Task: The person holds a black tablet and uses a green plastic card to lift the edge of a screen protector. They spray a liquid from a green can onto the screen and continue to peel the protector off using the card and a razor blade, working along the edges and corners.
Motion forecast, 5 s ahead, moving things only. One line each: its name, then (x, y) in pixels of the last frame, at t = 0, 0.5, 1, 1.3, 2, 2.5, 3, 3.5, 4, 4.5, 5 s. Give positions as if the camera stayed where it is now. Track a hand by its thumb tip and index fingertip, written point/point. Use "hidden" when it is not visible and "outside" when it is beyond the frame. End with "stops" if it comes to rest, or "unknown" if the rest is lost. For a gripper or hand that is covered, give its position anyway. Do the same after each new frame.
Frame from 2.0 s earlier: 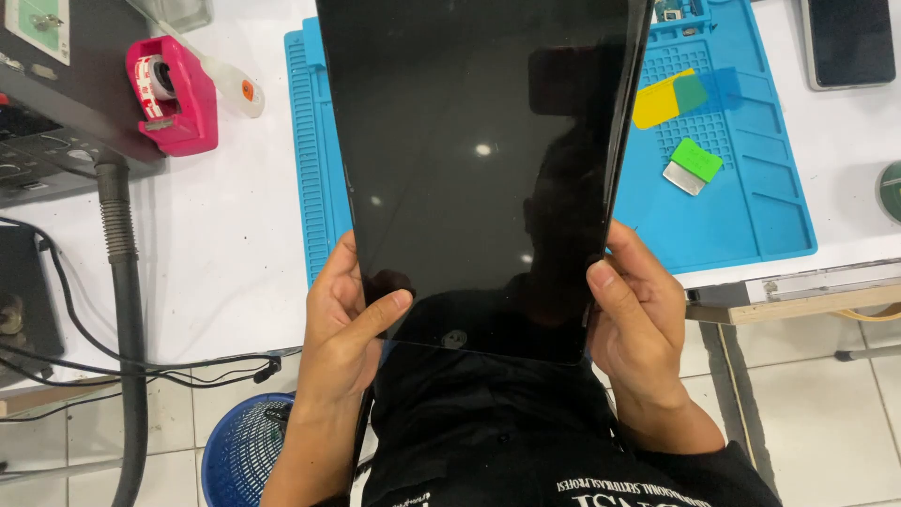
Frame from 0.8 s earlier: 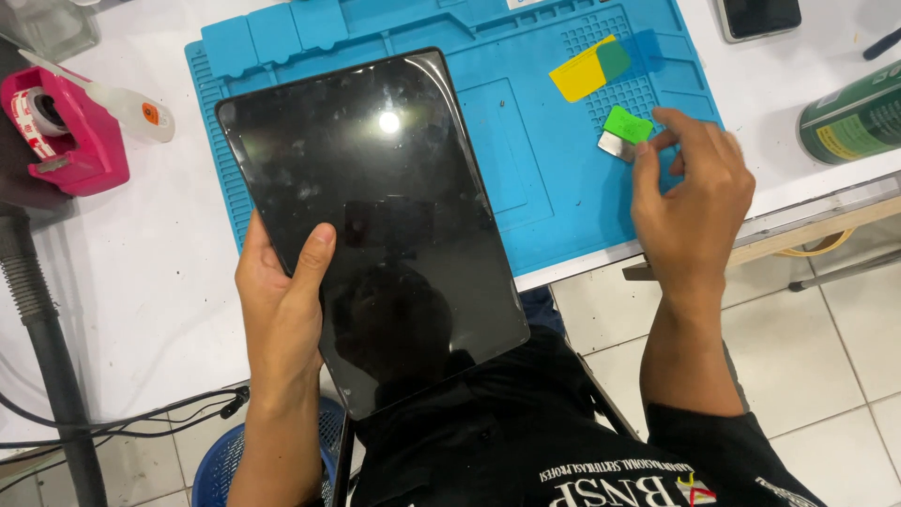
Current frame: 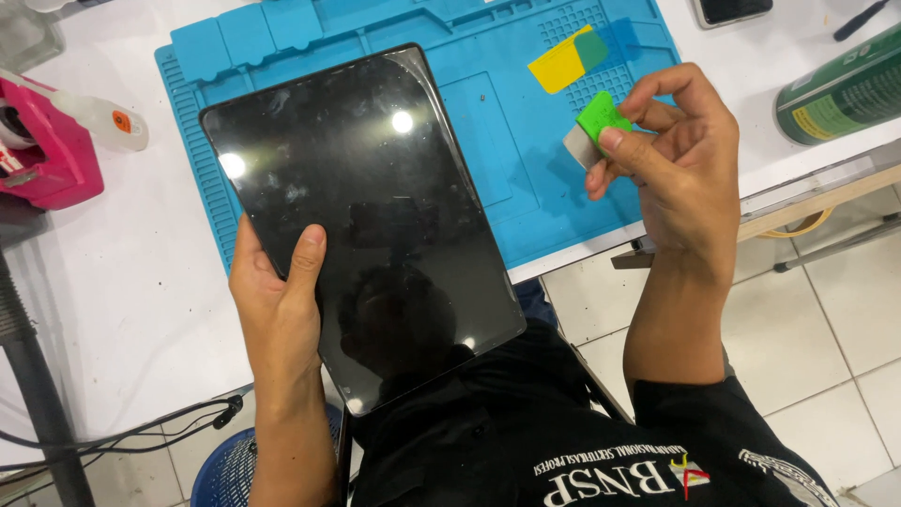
black tablet: (363, 230) (358, 227) (366, 231) (370, 234) (378, 245) (381, 247) (373, 252) (379, 250) (392, 250) (404, 250) (416, 242)
green-handled metal pry blade: (595, 128) (551, 149) (521, 138) (511, 128) (507, 148) (512, 153) (509, 162) (524, 161) (565, 154) (559, 164) (549, 161)
left hand: (313, 221)/(248, 179) (311, 224)/(255, 178) (314, 236)/(264, 184) (315, 247)/(277, 200) (335, 277)/(289, 233) (340, 288)/(292, 240) (348, 303)/(298, 258) (358, 294)/(288, 247) unknown
right hand: (597, 132)/(633, 113) (564, 170)/(568, 139) (510, 134)/(534, 136) (499, 127)/(512, 125) (497, 145)/(504, 140) (500, 149)/(509, 144) (502, 154)/(504, 150) (514, 157)/(518, 167) (555, 154)/(573, 179) (541, 164)/(577, 201) (531, 170)/(536, 179)

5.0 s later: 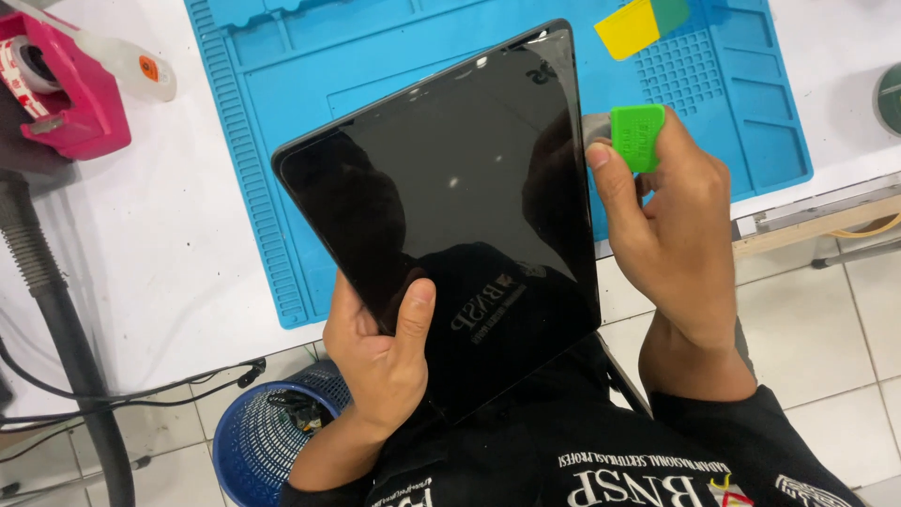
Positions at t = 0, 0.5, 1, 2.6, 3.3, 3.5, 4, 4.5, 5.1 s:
black tablet: (462, 218) (469, 227) (479, 234) (467, 267) (462, 260) (461, 277) stops
green-handled metal pry blade: (626, 137) (641, 136) (654, 148) (566, 141) (567, 135) (564, 140) (537, 149) (546, 147) (548, 146)
green spray can: (890, 99) (890, 99) (890, 99) (890, 99) outside (754, 224) (714, 254) (708, 253) (699, 254)
left hand: (423, 283)/(379, 228) (432, 290)/(415, 264) (447, 313)/(428, 305) (401, 254)/(388, 201) (400, 242)/(395, 196) (403, 246)/(408, 200) (401, 253)/(414, 201) (404, 253)/(416, 210) (401, 255)/(414, 210)
right hand: (602, 146)/(605, 157) (609, 141)/(611, 154) (616, 149)/(634, 167) outside outside (670, 267)/(749, 141) (606, 258)/(601, 144) stops

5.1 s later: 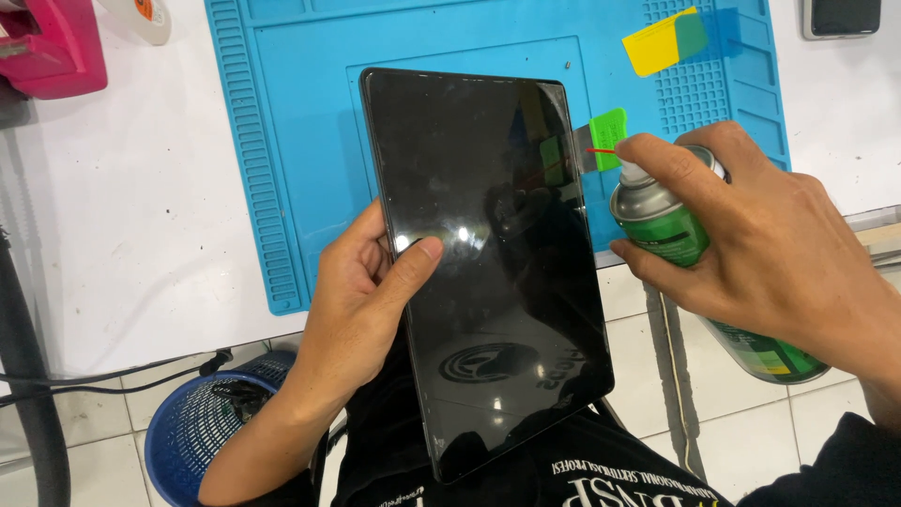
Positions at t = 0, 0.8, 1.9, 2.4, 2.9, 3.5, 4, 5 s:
black tablet: (489, 268) (488, 261) (485, 262) (454, 266) (411, 280) (412, 276) stops
green-handled metal pry blade: (602, 141) (601, 140) (608, 136) (567, 128) (522, 149) (540, 147) (547, 150) (553, 149)
green spray can: (707, 265) (699, 260) (812, 257) (768, 133) (702, 155) stops
left hand: (435, 240)/(446, 194) (433, 241)/(443, 196) (430, 238)/(439, 188) (390, 254)/(387, 200) (351, 295)/(347, 249) (352, 306)/(345, 260) (348, 313)/(358, 278) (361, 328)/(369, 308)
right hand: (626, 254)/(628, 148) (621, 255)/(628, 149) (818, 257)/(798, 249) (831, 277)/(812, 259) (664, 224)/(649, 176) (515, 154)/(532, 183) (519, 151)/(542, 181) (519, 150)/(551, 176)

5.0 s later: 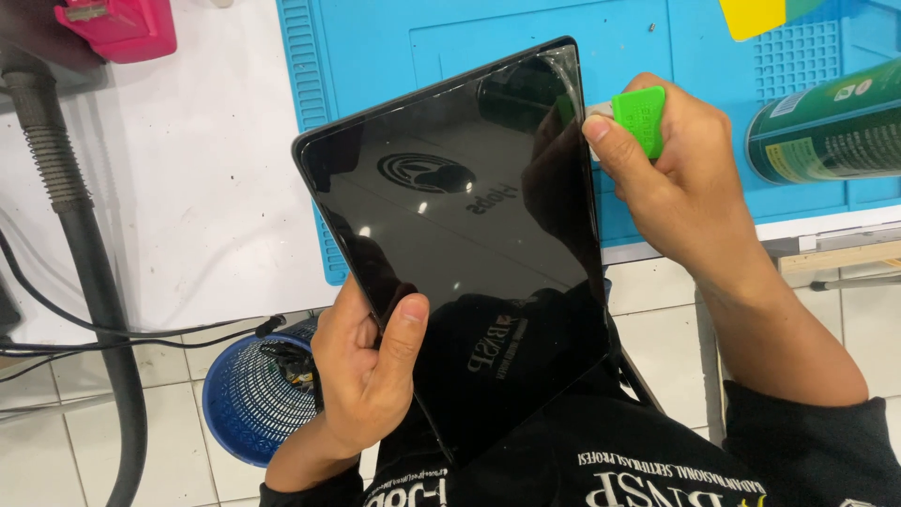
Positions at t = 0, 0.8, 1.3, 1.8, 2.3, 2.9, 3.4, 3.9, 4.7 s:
left hand: (416, 302)/(423, 282) (414, 300)/(416, 306) (415, 299)/(417, 304) (415, 300)/(420, 295) (415, 301)/(420, 301) (416, 301)/(417, 305) (415, 301)/(420, 298) (414, 300)/(416, 305) (413, 303)/(420, 273)
right hand: (590, 120)/(623, 150) (590, 121)/(625, 146) (591, 121)/(626, 146) (590, 121)/(622, 146) (591, 122)/(624, 146) (590, 121)/(624, 146) (590, 122)/(625, 147) (589, 121)/(623, 146) (599, 147)/(645, 176)

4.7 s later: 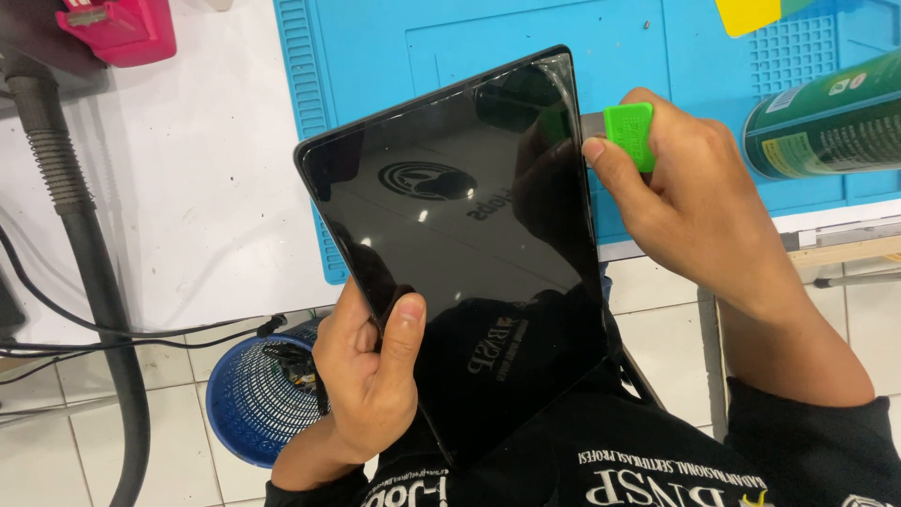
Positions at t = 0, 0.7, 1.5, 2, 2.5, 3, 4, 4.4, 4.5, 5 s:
black tablet: (473, 251) (471, 252) (467, 246) (464, 237) (464, 228) (469, 217) (470, 215) (469, 215) (469, 215) (459, 227)
green-handled metal pry blade: (621, 132) (623, 151) (625, 151) (628, 140) (634, 137) (644, 140) (646, 137) (645, 135) (645, 135) (673, 131)
left hand: (411, 301)/(418, 272) (410, 302)/(412, 284) (408, 296)/(415, 291) (401, 283)/(405, 296) (400, 277)/(402, 247) (401, 270)/(391, 218) (401, 272)/(397, 222) (402, 271)/(398, 224) (401, 271)/(399, 229) (390, 256)/(377, 206)
right hand: (596, 145)/(641, 174) (605, 148)/(620, 186) (592, 148)/(612, 178) (591, 141)/(620, 173) (593, 141)/(626, 169) (601, 146)/(640, 174) (603, 142)/(648, 171) (601, 142)/(641, 166) (601, 142)/(643, 165) (626, 138)/(654, 162)

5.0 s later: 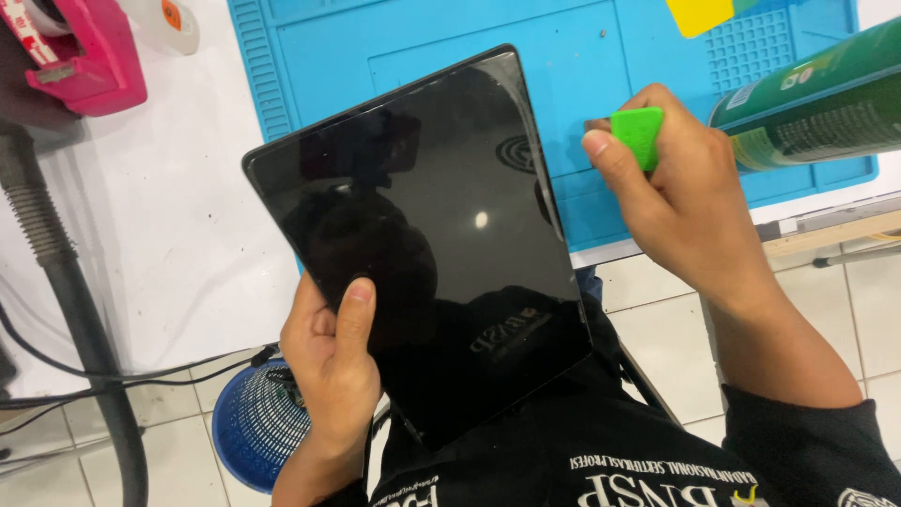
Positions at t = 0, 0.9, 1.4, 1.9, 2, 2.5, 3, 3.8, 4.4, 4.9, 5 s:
black tablet: (429, 246) (433, 258) (434, 272) (435, 264) (443, 259) (454, 270) (426, 270) (441, 288) (435, 282) (439, 290) (440, 295)
green-handled metal pry blade: (629, 135) (602, 151) (602, 151) (602, 151) (602, 151) (602, 151) (602, 151) (619, 170) (564, 198) stops
green spray can: (814, 106) outside outside outside stops
yellow plastic card: (707, 13) (707, 13) (707, 13) (707, 13) (693, 10) (688, 14) (680, 21) (671, 181) (690, 167) (685, 170) (683, 175)
left hand: (361, 282)/(347, 233) (358, 253)/(348, 209) (358, 258)/(353, 209) (359, 260)/(351, 203) (362, 259)/(357, 206) (347, 290)/(348, 252) (326, 293)/(328, 257) (355, 299)/(342, 250) (383, 309)/(282, 236) (363, 323)/(301, 253) (365, 322)/(300, 253)
right hand: (585, 146)/(615, 166) (802, 93)/outside outside outside (731, 22)/outside (698, 47)/outside (681, 21)/(703, 3) (603, 182)/(623, 166) (552, 192)/(572, 223) (547, 188)/(545, 194) (544, 188)/(540, 197)

